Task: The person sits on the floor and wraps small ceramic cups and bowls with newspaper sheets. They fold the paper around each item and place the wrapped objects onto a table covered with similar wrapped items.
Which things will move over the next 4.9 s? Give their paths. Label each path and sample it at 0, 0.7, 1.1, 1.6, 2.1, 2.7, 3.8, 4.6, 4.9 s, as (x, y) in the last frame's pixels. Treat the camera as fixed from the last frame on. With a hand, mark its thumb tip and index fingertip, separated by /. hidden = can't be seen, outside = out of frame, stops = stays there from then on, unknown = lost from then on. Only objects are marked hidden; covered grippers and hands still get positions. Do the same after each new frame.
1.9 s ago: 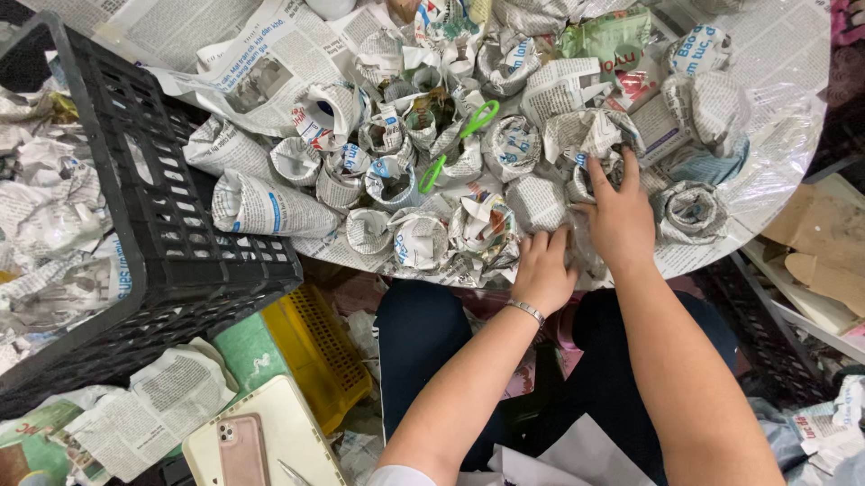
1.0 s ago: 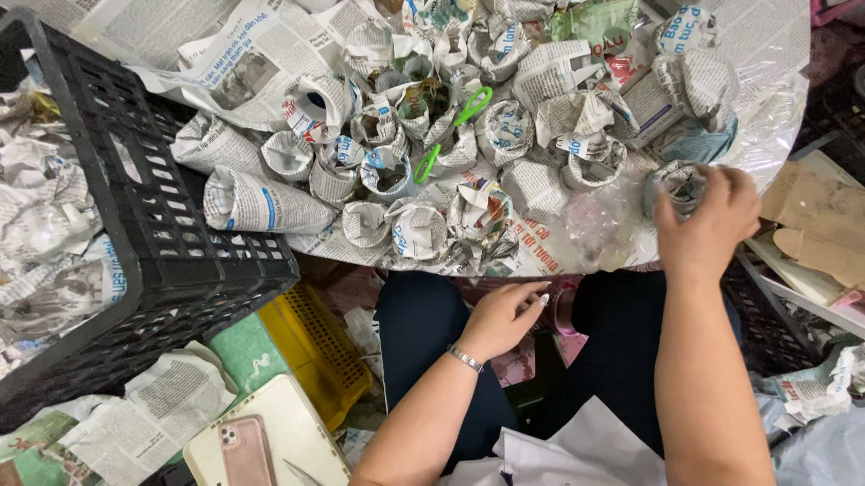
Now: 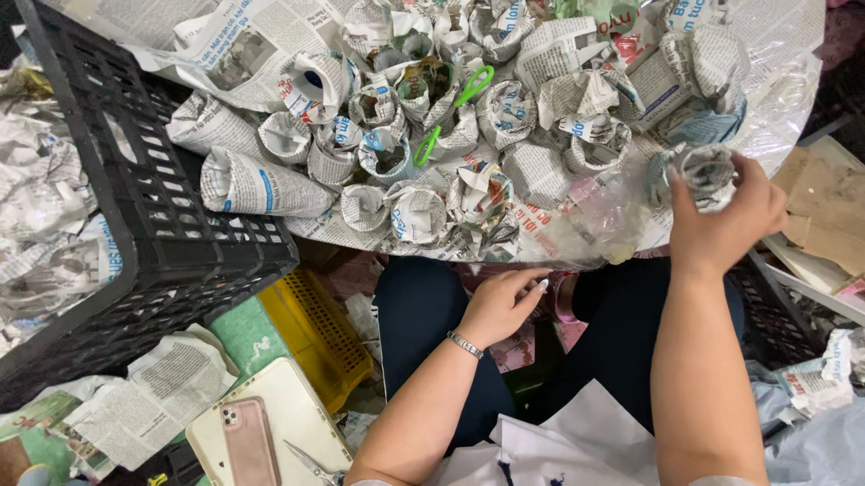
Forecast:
newspaper piece with light blue patch: (707, 177) (507, 267) (509, 265) (502, 272) (498, 268) (505, 269) (502, 268) (525, 265) (535, 283)
left hand: (542, 290)/(547, 270) (522, 288)/(500, 250) (524, 292)/(498, 243) (505, 280)/(490, 239) (488, 266)/(491, 241) (494, 259)/(500, 240) (466, 251)/(489, 237) (519, 290)/(513, 248) (528, 312)/(533, 261)
right hand: (677, 191)/(728, 165) (534, 279)/(526, 262) (541, 270)/(536, 266) (581, 254)/(575, 250) (565, 258)/(559, 244) (528, 286)/(545, 266) (546, 293)/(550, 280) (565, 274)/(565, 262) (576, 283)/(568, 271)

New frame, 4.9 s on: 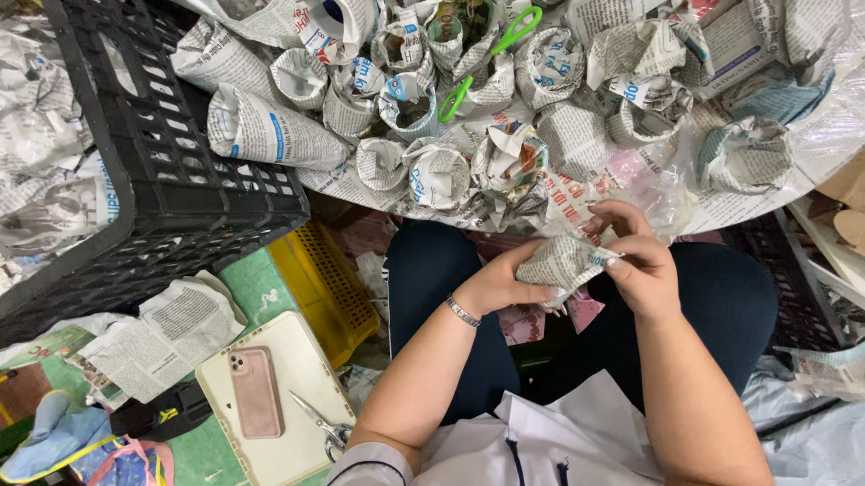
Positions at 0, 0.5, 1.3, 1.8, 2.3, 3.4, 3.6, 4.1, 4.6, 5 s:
small white ceramic cup: hidden hidden (522, 248) (510, 250) (488, 228) (663, 166) stops
newspaper piece with light blue patch: (564, 265) (572, 256) (587, 289) (592, 293) (714, 238) (785, 230) (682, 205) (647, 355) (695, 400) (683, 398)
left hand: (550, 294)/(561, 241) (557, 291)/(554, 228) (533, 271)/(529, 226) (520, 266)/(514, 226) (517, 236)/(481, 203) (673, 197)/(667, 143) (626, 249)/(623, 207) (592, 382)/(627, 378) (609, 424)/(673, 427) (631, 404)/(643, 380)
right hand: (608, 268)/(601, 255) (603, 257)/(602, 249) (618, 240)/(609, 259) (601, 294)/(588, 277) (729, 205)/(712, 210) (796, 210)/(782, 206) (714, 230)/(731, 207) (671, 363)/(662, 336) (718, 407)/(706, 389) (700, 447)/(677, 417)

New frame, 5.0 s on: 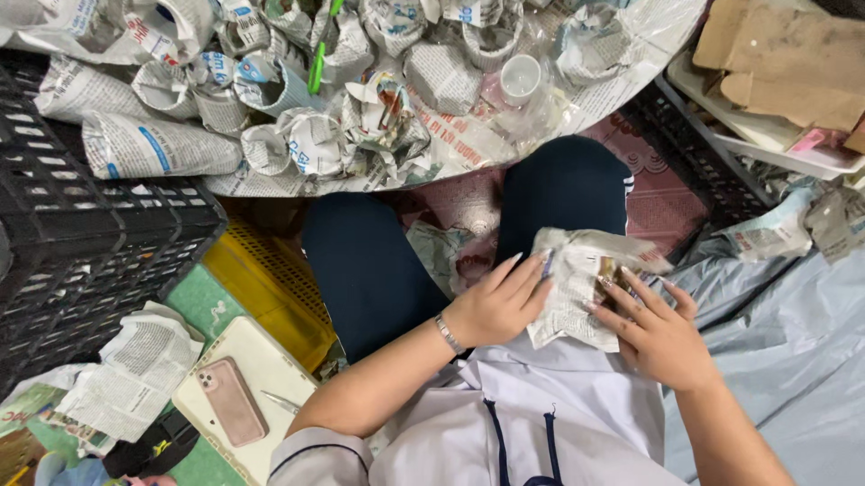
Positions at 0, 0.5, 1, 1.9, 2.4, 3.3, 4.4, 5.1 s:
newspaper piece with light blue patch: (589, 286) (580, 284) (584, 265) (577, 257) (579, 262) (572, 258) (567, 264) (585, 265)
left hand: (539, 305)/(544, 279) (527, 316)/(579, 296) (546, 286)/(549, 274) (547, 267)/(572, 242) (571, 296)/(564, 239) (532, 256)/(517, 258) (559, 291)/(571, 242) (550, 299)/(529, 235)
right hand: (624, 329)/(593, 307) (619, 321)/(593, 299) (626, 271)/(621, 263) (612, 250)/(633, 209) (616, 241)/(625, 211) (559, 286)/(559, 244) (582, 280)/(593, 222) (564, 319)/(573, 278)

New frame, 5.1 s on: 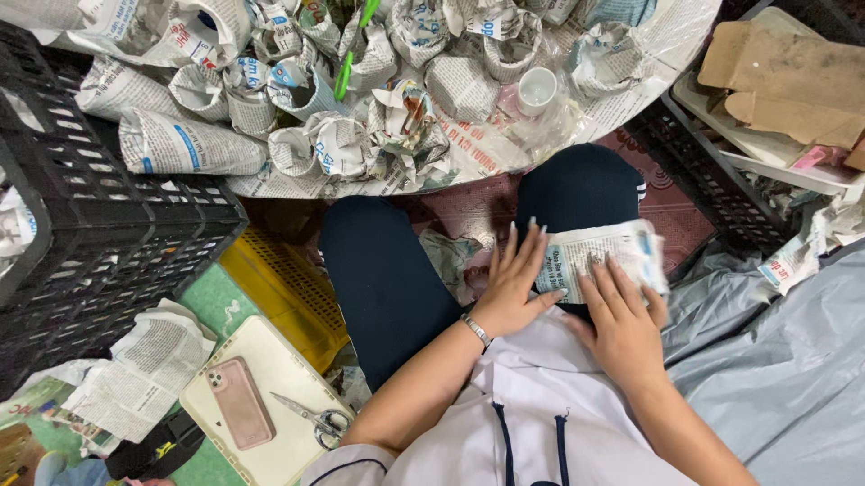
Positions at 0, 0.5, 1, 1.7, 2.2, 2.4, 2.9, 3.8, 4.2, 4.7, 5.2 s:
small white ceramic cup: (537, 89) (537, 89) (537, 89) (537, 89) (537, 89) (537, 89) (537, 89) (537, 89) (554, 76) (535, 90) (528, 94)
newspaper piece with light blue patch: (597, 261) (592, 252) (591, 243) (578, 284) (588, 280) (589, 275) (565, 280) (469, 108) (480, 95) (479, 87) (461, 108)
left hand: (562, 294)/(543, 231) (549, 300)/(539, 266) (553, 280)/(547, 280) (497, 300)/(512, 266) (552, 317)/(569, 302) (569, 284)/(551, 298) (557, 296)/(524, 269) (516, 191)/(499, 140) (527, 179)/(503, 127) (540, 167)/(508, 111) (491, 255)/(487, 229)
right hand: (576, 313)/(586, 272) (567, 308)/(594, 257) (570, 294)/(582, 252) (613, 315)/(586, 283) (612, 317)/(606, 303) (604, 286)/(624, 274) (594, 295)/(606, 294) (517, 127)/(525, 114) (539, 104)/(556, 87) (532, 115)/(539, 104) (472, 146)/(477, 102)

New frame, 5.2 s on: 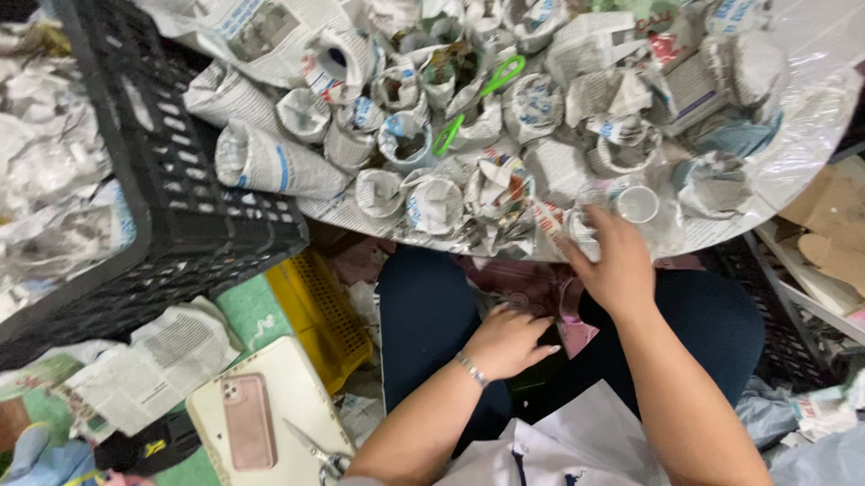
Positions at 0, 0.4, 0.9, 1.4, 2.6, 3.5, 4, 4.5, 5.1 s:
brown and white ceramic bowl: hidden hidden hidden hidden hidden hidden hidden (609, 240) (733, 177)
newspaper sheet with colorful photo and red headline: (499, 188) (499, 188) (523, 219) (519, 285) (542, 273) (546, 285) (550, 266) (532, 263) (556, 249)
left hand: (554, 350)/(553, 321) (565, 349)/(560, 328) (527, 273)/(530, 267) (482, 270)/(511, 257) (508, 282)/(509, 258) (510, 273)/(531, 268) (520, 272)/(528, 265) (497, 269)/(508, 262) (506, 273)/(521, 266)
right hand: (567, 245)/(585, 207) (505, 240)/(516, 200) (539, 251)/(542, 232) (537, 328)/(535, 284) (545, 303)/(547, 281) (559, 293)/(568, 283) (574, 266)/(582, 259) (635, 242)/(649, 233) (742, 190)/(757, 175)

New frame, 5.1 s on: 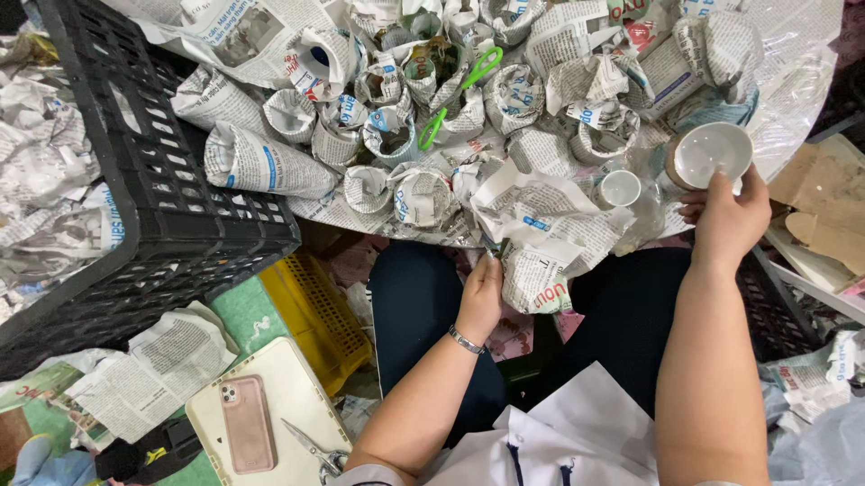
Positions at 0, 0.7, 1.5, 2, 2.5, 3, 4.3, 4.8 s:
newspaper sheet with colorful photo and red headline: (543, 236) (630, 329) (658, 378) (625, 367) (615, 371) (605, 377) (599, 369) (606, 379)
left hand: (495, 261)/(510, 254) (557, 334)/(565, 306) (633, 393)/(603, 323) outside (572, 409)/(575, 382) (562, 384)/(567, 374) (538, 354)/(533, 347) (593, 403)/(592, 350)
right hand: (720, 169)/(735, 154) (632, 371)/(654, 341) (622, 405)/(630, 378) (648, 440)/(635, 404) (723, 415)/(685, 393) (667, 428)/(668, 402) (669, 374)/(685, 377) (673, 372)/(688, 375)

